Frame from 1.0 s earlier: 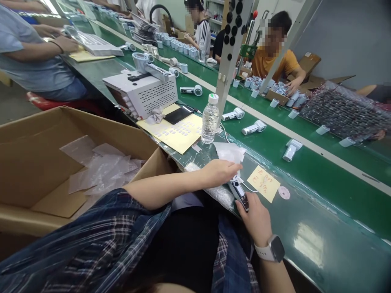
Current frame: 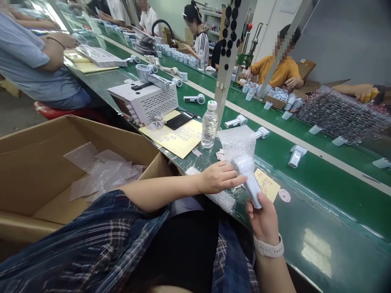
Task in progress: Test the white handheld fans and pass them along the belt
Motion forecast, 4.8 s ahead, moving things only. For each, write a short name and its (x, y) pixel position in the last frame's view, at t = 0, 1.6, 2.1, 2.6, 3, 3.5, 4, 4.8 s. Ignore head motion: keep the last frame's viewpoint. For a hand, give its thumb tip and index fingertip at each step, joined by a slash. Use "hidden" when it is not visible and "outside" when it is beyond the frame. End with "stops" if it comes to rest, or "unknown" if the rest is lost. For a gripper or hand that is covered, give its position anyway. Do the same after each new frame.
clear bubble wrap bag: (236, 144) (220, 186) outside hidden hidden hidden hidden hidden
white handheld fan: (297, 155) (297, 155) (297, 155) (297, 155) (297, 155) (289, 144) (273, 141) (263, 151)
left hand: (233, 179)/(245, 179) (216, 151)/(229, 134) outside (209, 167)/(214, 164) (256, 165)/(261, 165) (253, 161)/(260, 161) (256, 160)/(258, 160) (262, 158)/(261, 164)

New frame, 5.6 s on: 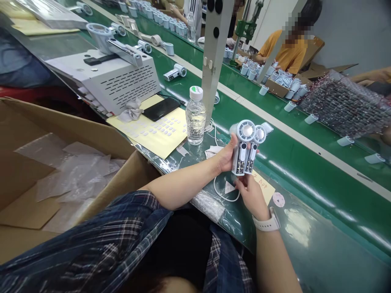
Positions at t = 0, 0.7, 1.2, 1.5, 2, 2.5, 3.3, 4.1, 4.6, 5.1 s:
white handheld fan: (242, 144) (242, 143) (235, 138) (238, 140) (241, 145) (243, 145) (245, 148) (240, 140) (266, 156) (260, 153)
white handheld fan: (255, 146) (253, 142) (249, 139) (252, 141) (257, 146) (257, 144) (258, 146) (252, 146) (263, 172) (295, 176)
white handheld fan: (267, 129) (267, 129) (267, 129) (267, 129) (267, 129) (267, 129) (267, 129) (283, 144) (242, 152) (242, 152)
white charging cable: (222, 196) (222, 190) (224, 190) (228, 189) (230, 192) (229, 192) (229, 191) (237, 192) stops
left hand: (236, 127)/(247, 149) (234, 142)/(246, 153) (224, 126)/(240, 146) (228, 134)/(244, 150) (231, 136)/(245, 153) (234, 133)/(244, 152) (235, 140)/(246, 153) (239, 131)/(247, 148) (262, 177)/(265, 169) (257, 157)/(258, 153)
right hand: (239, 179)/(238, 178) (241, 173)/(238, 180) (240, 175)/(236, 182) (247, 172)/(243, 181) (246, 176)/(243, 183) (248, 173)/(245, 182) (250, 172)/(245, 180) (261, 149)/(261, 148) (262, 177)/(261, 167) (271, 182)/(275, 172)

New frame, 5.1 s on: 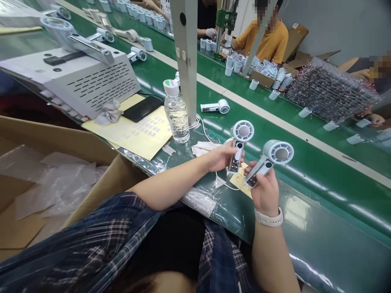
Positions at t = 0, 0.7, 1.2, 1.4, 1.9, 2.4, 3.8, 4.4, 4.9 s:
white handheld fan: (240, 143) (244, 148) (244, 149) (242, 149) (244, 150) (245, 152) (243, 155) (249, 158) (249, 159)
white handheld fan: (269, 160) (261, 161) (260, 161) (259, 162) (260, 163) (261, 163) (266, 173) (271, 170) (268, 170)
left hand: (241, 148)/(244, 145) (245, 167)/(245, 153) (243, 167)/(245, 153) (244, 161)/(243, 153) (246, 161)/(244, 153) (247, 165)/(249, 151) (247, 166)/(246, 155) (246, 164)/(247, 154) (247, 162)/(242, 155)
right hand: (256, 171)/(260, 161) (250, 171)/(252, 160) (249, 170)/(251, 161) (252, 169)/(251, 165) (251, 168)/(250, 166) (250, 167)/(251, 161) (273, 171)/(259, 174) (281, 172)/(273, 163) (270, 168)/(268, 162)

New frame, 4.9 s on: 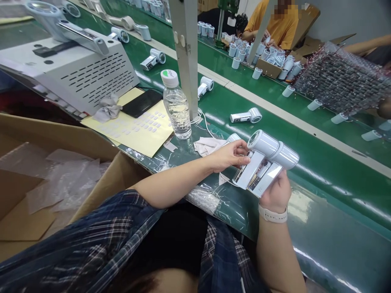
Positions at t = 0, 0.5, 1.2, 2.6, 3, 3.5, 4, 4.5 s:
white handheld fan: (255, 156) (255, 159) (249, 164) hidden (264, 224) (347, 240) outside outside
white handheld fan: (275, 168) (275, 170) (276, 177) (326, 252) (270, 191) hidden hidden hidden
white handheld fan: (232, 140) (232, 140) (232, 140) (232, 140) (232, 140) (232, 140) (230, 132) (223, 127)
white handheld fan: (246, 116) (246, 116) (246, 116) (246, 116) (246, 116) (246, 116) (246, 116) (247, 125)
left hand: (253, 160)/(246, 152) (253, 156)/(248, 151) (252, 159)/(255, 152) (215, 133)/(208, 119) (261, 199)/(258, 156) (233, 144)/(227, 131) (228, 144)/(226, 136) (247, 130)/(239, 133)
right hand: (276, 166)/(274, 159) (281, 171)/(278, 160) (258, 177)/(279, 164) (338, 219)/(333, 200) (281, 184)/(285, 164) unknown

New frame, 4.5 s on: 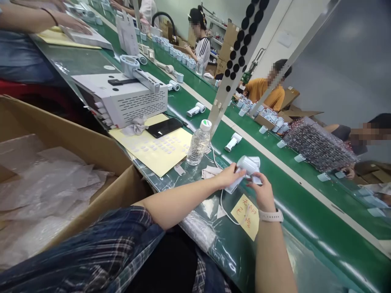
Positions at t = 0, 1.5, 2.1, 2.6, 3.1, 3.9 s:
white handheld fan: (242, 171) (243, 174) (239, 171) (246, 178) (246, 176) (255, 179)
white handheld fan: (254, 170) (256, 179) (251, 177) (262, 183) (258, 180) (281, 204)
white charging cable: (225, 212) (217, 218) (218, 218) (219, 217) (224, 217) (233, 218)
left hand: (249, 170)/(241, 171) (237, 167)/(241, 178) (231, 158)/(238, 174) (235, 169)/(242, 181) (237, 162)/(246, 174) (248, 174)/(248, 180)
right hand: (247, 179)/(248, 173) (236, 200)/(232, 207) (235, 200)/(229, 204) (241, 200)/(236, 210) unknown

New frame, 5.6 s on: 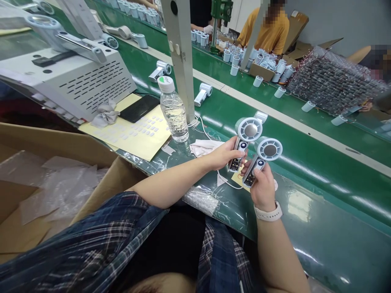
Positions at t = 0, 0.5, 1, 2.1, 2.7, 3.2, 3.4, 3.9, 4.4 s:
white handheld fan: (245, 142) (248, 146) (248, 144) (249, 151) (244, 147) (243, 147) (239, 148) (242, 147) (249, 150)
white handheld fan: (263, 159) (264, 160) (267, 160) (271, 162) (265, 162) (265, 163) (262, 162) (259, 161) (269, 166)
left hand: (248, 154)/(245, 146) (249, 158)/(247, 148) (248, 156)/(247, 144) (250, 166)/(254, 150) (250, 160)/(246, 148) (251, 161)/(247, 148) (249, 154)/(247, 152) (242, 146)/(246, 152) (249, 154)/(248, 148)
right hand: (254, 167)/(253, 162) (255, 167)/(256, 159) (256, 166)/(258, 159) (280, 163)/(269, 158) (272, 164)/(260, 158) (282, 163)/(261, 159) (279, 162)/(258, 157) (259, 166)/(257, 156) (289, 167)/(259, 167)

